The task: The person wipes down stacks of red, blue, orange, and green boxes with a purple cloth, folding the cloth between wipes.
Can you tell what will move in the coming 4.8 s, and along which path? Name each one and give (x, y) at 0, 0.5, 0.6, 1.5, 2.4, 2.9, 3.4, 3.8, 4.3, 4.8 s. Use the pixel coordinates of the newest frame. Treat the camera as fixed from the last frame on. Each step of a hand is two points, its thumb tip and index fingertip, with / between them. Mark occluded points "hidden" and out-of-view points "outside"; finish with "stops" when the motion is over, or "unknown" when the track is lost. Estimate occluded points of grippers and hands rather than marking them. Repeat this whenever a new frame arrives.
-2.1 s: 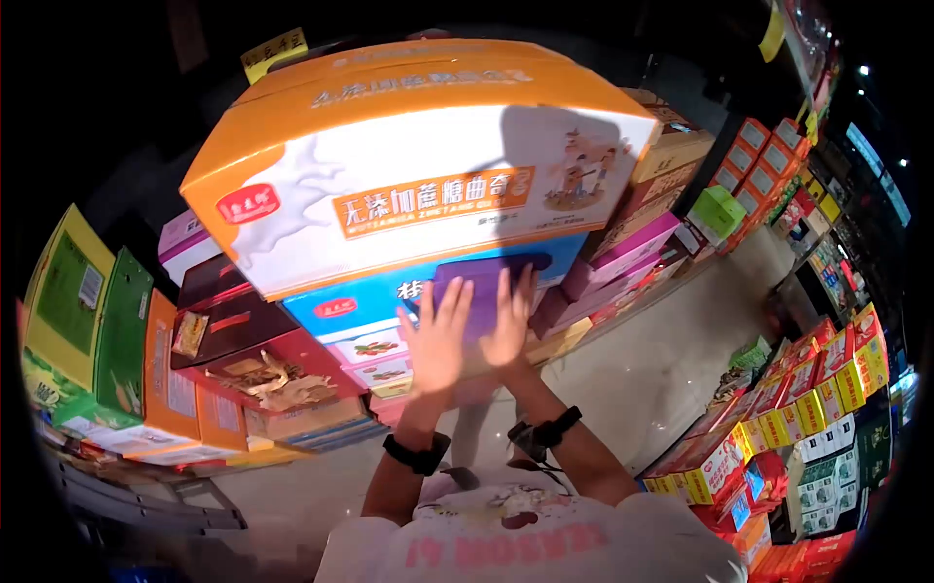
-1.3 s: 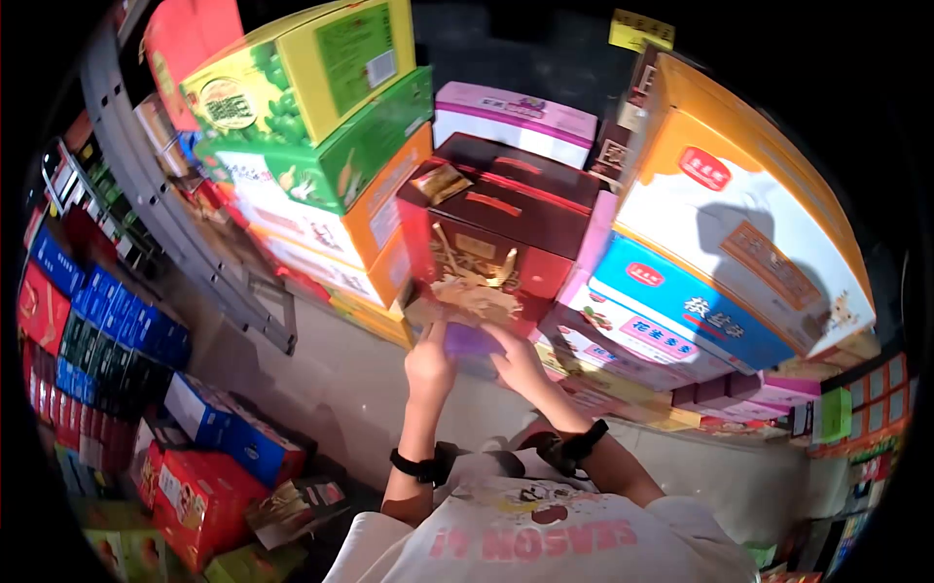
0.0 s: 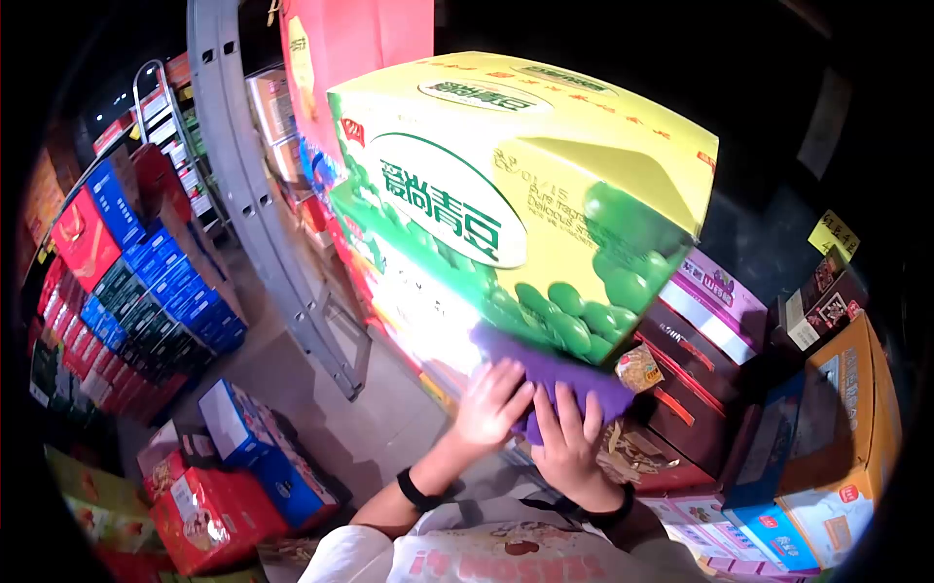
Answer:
purple cloth: (552, 382) (463, 326) (452, 322) (402, 294) (389, 268) (366, 249) (369, 270) (395, 308) (431, 329) (432, 316)
left hand: (519, 405)/(529, 377) (443, 345)/(448, 309) (436, 344)/(437, 310) (387, 315)/(392, 272) (390, 301)/(384, 256) (374, 285)/(363, 244) (376, 307)/(367, 265) (409, 340)/(404, 307) (431, 354)/(435, 333) (417, 344)/(429, 317)
right hand: (542, 418)/(538, 389) (460, 362)/(455, 320) (445, 356)/(445, 321) (408, 332)/(406, 289) (388, 297)/(378, 251) (371, 283)/(362, 241) (376, 303)/(368, 262) (397, 328)/(387, 300) (434, 366)/(424, 323) (437, 354)/(431, 311)

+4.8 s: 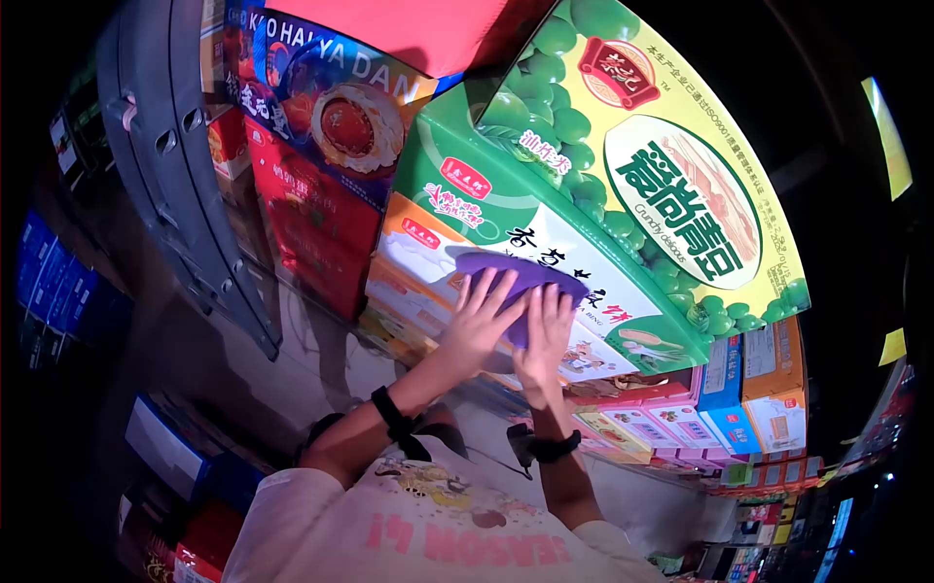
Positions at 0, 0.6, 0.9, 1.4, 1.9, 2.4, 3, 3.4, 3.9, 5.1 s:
purple cloth: (521, 289) (551, 310) (564, 317) (544, 331) (559, 350) (565, 341) (458, 293) (435, 261) (410, 278) (528, 362)
left hand: (499, 321)/(528, 292) (522, 332)/(559, 311) (533, 336)/(576, 313) (512, 340)/(560, 327) (527, 358)/(570, 355) (533, 344)/(573, 330) (447, 327)/(454, 289) (420, 295)/(423, 250) (413, 312)/(413, 274) (509, 372)/(539, 361)
right hand: (522, 328)/(532, 285) (541, 348)/(568, 314) (555, 358)/(585, 321) (540, 365)/(564, 331) (556, 370)/(574, 346) (553, 368)/(585, 337) (471, 327)/(470, 292) (448, 298)/(445, 257) (427, 316)/(424, 277) (530, 393)/(539, 368)

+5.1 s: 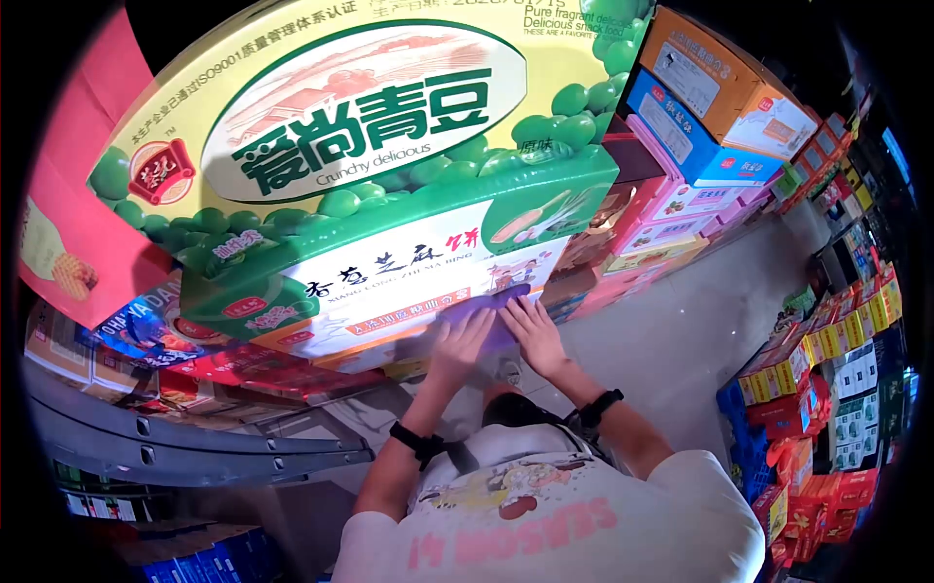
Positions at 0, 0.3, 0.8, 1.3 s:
purple cloth: (486, 312) (523, 271) (501, 312) (383, 349)
left hand: (479, 335)/(488, 306) (510, 299)/(532, 266) (481, 337)/(492, 314) (383, 379)/(382, 350)
right hand: (517, 329)/(501, 305) (550, 293)/(540, 257) (519, 323)/(514, 299) (410, 357)/(386, 342)

